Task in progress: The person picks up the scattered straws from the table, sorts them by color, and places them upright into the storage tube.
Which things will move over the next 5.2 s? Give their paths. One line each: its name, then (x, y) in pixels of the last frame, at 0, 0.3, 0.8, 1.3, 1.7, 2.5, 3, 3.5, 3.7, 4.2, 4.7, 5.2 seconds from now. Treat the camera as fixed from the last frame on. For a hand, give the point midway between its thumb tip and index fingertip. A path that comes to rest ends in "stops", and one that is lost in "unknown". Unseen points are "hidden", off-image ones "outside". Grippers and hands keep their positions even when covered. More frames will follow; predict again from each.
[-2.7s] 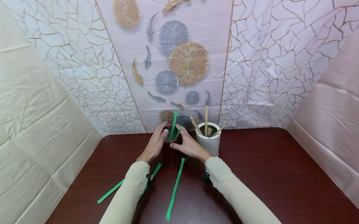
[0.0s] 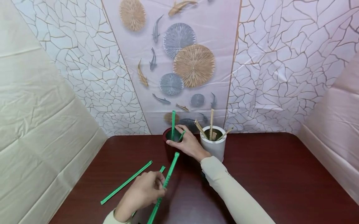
green wrapped straw: (163, 189) (158, 152) (160, 114) (168, 134) stops
green wrapped straw: (161, 171) (161, 171) (161, 171) (161, 171) (161, 171) (161, 171) (146, 193) (146, 189) (148, 176) (153, 131) (165, 125) (164, 136)
left hand: (169, 186) (163, 153) (169, 114) (170, 129) (162, 127) (153, 176) (154, 187) (154, 182) (154, 170) (157, 129) (170, 125) (170, 139)

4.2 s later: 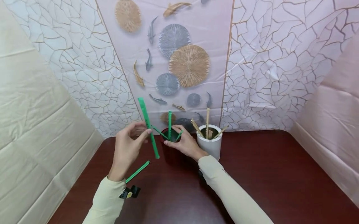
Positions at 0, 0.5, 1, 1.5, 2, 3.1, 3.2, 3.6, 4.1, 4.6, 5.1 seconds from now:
green wrapped straw: (150, 130) (163, 124) (164, 137) stops
green wrapped straw: (128, 180) (128, 180) (128, 180) (128, 180) (128, 180) (127, 179) (126, 174) (126, 143) (142, 105) (166, 123) (169, 133)
left hand: (154, 128) (166, 124) (167, 138) (154, 139) (131, 155) (136, 173) (135, 169) (131, 138) (145, 105) (170, 120) (173, 134)

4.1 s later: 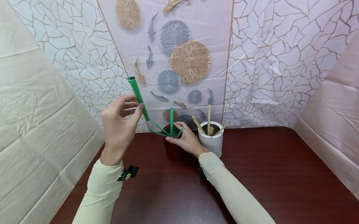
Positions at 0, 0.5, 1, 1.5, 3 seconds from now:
green wrapped straw: (140, 101) (166, 120) (170, 130) (177, 133) (177, 133)
left hand: (145, 102) (170, 117) (175, 131) (177, 128) (174, 131)

